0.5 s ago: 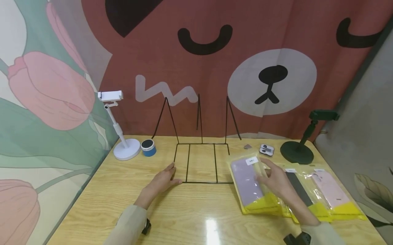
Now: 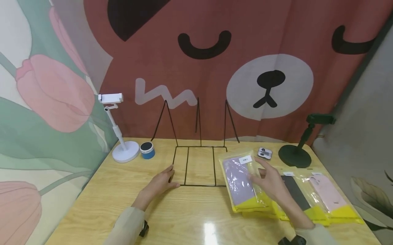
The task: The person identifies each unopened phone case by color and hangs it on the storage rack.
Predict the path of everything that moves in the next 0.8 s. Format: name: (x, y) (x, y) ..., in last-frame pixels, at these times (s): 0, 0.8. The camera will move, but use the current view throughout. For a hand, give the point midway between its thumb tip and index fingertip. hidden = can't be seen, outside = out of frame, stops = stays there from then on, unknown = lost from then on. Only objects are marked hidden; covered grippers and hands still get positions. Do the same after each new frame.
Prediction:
packaged purple phone case: (243, 182) (229, 187)
right hand: (253, 166) (238, 172)

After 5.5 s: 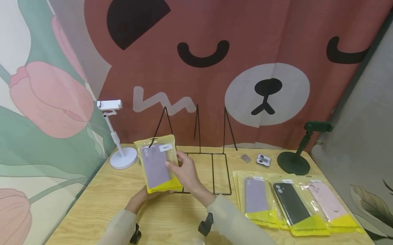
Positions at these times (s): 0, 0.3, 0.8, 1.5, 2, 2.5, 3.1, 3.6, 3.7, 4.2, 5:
packaged purple phone case: (158, 164) (158, 159) (160, 151) (163, 142) (164, 139) stops
right hand: (168, 159) (168, 153) (169, 146) (172, 138) (173, 137) (176, 136) (184, 141) (190, 152) (190, 155) (194, 161) (211, 168)

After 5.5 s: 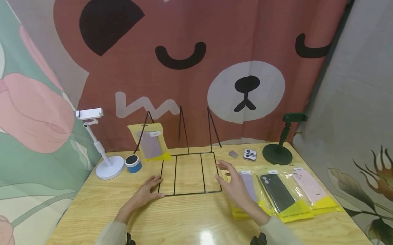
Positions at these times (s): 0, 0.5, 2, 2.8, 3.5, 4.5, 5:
right hand: (219, 168) (242, 168) (277, 185) (277, 184) (282, 183) (288, 183) (287, 179)

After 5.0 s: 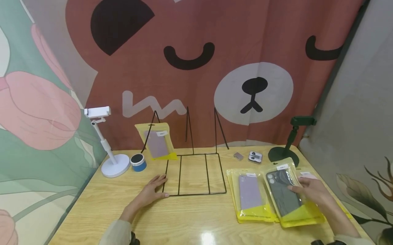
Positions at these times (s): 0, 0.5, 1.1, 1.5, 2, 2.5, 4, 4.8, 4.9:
packaged black phone case: (287, 193) (280, 187) (272, 183) (265, 181) (256, 181) (244, 184) (209, 178) (193, 172) (192, 171)
right hand: (294, 183) (289, 178) (279, 177) (274, 173) (264, 176) (253, 175) (216, 175) (200, 166) (199, 166)

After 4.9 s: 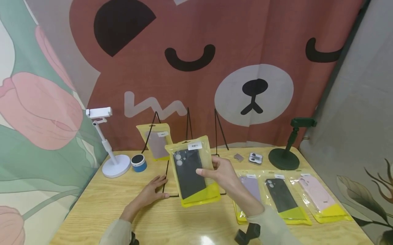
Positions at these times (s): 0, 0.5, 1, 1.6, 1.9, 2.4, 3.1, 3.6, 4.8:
packaged black phone case: (192, 171) (191, 171) (191, 169) (191, 162) (191, 157) (192, 149) (191, 143) (193, 140) (191, 138)
right hand: (199, 166) (198, 165) (197, 163) (197, 157) (197, 153) (198, 147) (196, 141) (199, 141) (224, 164)

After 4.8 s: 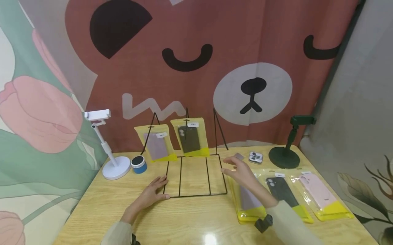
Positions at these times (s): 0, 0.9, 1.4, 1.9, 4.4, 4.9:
right hand: (224, 164) (258, 170) (280, 177) (288, 182) (321, 194) unknown

